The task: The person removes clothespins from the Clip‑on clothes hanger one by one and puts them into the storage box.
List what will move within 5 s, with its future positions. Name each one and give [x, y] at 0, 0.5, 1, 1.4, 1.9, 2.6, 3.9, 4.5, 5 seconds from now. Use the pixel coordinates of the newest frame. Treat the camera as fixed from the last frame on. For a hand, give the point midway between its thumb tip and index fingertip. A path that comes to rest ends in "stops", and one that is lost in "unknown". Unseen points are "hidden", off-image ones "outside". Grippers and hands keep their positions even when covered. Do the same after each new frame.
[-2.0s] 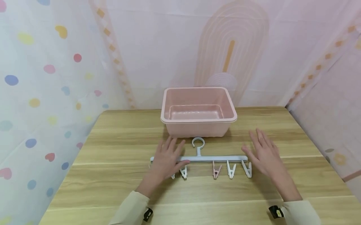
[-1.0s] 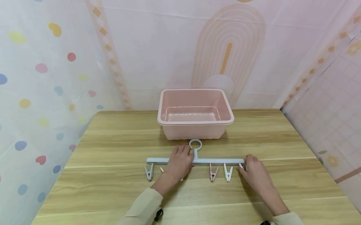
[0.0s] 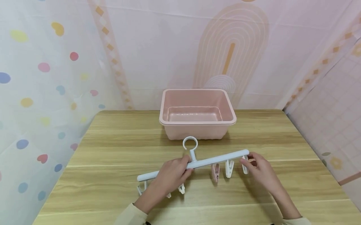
light blue clip hanger: [194, 164] [192, 163] [193, 165] [191, 166] [185, 167] [183, 165] [180, 164] [178, 162] [177, 160]
pale blue-white clothespin: [245, 166] [246, 165] [251, 162] [254, 157] [255, 153] [246, 157] [250, 151] [246, 150] [240, 155]
white clothespin: [229, 169] [229, 168] [234, 166] [229, 163] [225, 164] [225, 162] [218, 161] [217, 158] [216, 152]
pink clothespin: [215, 173] [214, 171] [217, 171] [213, 168] [208, 154] [210, 152] hidden [201, 162] [200, 158]
left hand: [182, 165] [180, 165] [183, 168] [181, 170] [175, 171] [173, 169] [170, 169] [170, 165] [168, 165]
right hand: [232, 157] [232, 159] [238, 161] [237, 158] [238, 151] [233, 155] [233, 150] [231, 148] [231, 152]

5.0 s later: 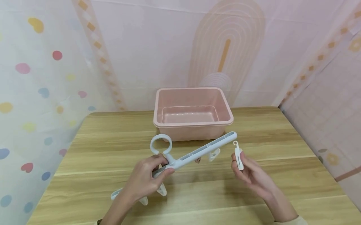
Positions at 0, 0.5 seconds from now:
light blue clip hanger: [173, 164] [169, 171]
pale blue-white clothespin: [239, 157] [230, 120]
white clothespin: [214, 154] [210, 164]
left hand: [164, 170] [158, 176]
right hand: [229, 154] [219, 126]

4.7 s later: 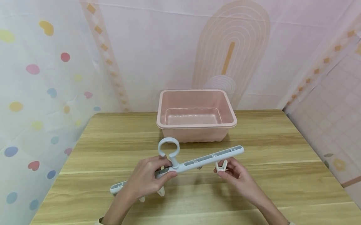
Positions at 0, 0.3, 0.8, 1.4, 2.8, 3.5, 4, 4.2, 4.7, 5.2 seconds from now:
white clothespin: [221, 167] [222, 166] [226, 163] [227, 162] [226, 164] [229, 165] [232, 160] [233, 159] [233, 160] [234, 156]
pink clothespin: [200, 167] [199, 167] [199, 168] [204, 165] [207, 166] [206, 165] [206, 163] [204, 161] stops
right hand: [210, 169] [211, 167] [214, 166] [214, 164] [212, 165] [216, 165] [220, 161] [222, 160] [222, 161] [222, 156]

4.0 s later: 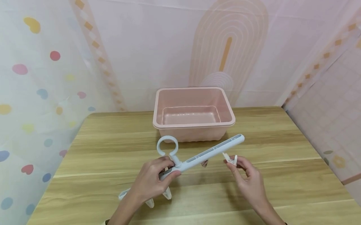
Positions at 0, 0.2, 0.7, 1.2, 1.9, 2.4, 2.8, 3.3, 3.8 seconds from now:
white clothespin: [231, 160] [233, 159] [233, 160] [233, 156] [231, 143] [228, 137] [226, 132] [224, 125] [221, 117]
right hand: [219, 161] [221, 160] [221, 162] [221, 156] [219, 147] [217, 140] [214, 135] [213, 129] [210, 121]

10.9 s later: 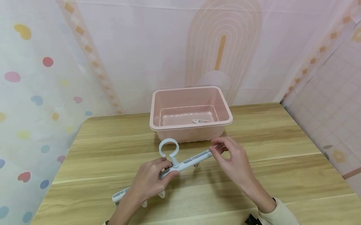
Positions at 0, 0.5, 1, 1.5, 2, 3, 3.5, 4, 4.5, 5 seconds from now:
pink clothespin: [196, 165] [197, 165] [196, 165] [197, 163] [200, 162] [204, 163] [207, 157] [205, 165] [207, 158] [211, 159]
right hand: [202, 146] [202, 152] [200, 157] [201, 156] [192, 160] [191, 166] [195, 161] [190, 164] [192, 159] [198, 155]

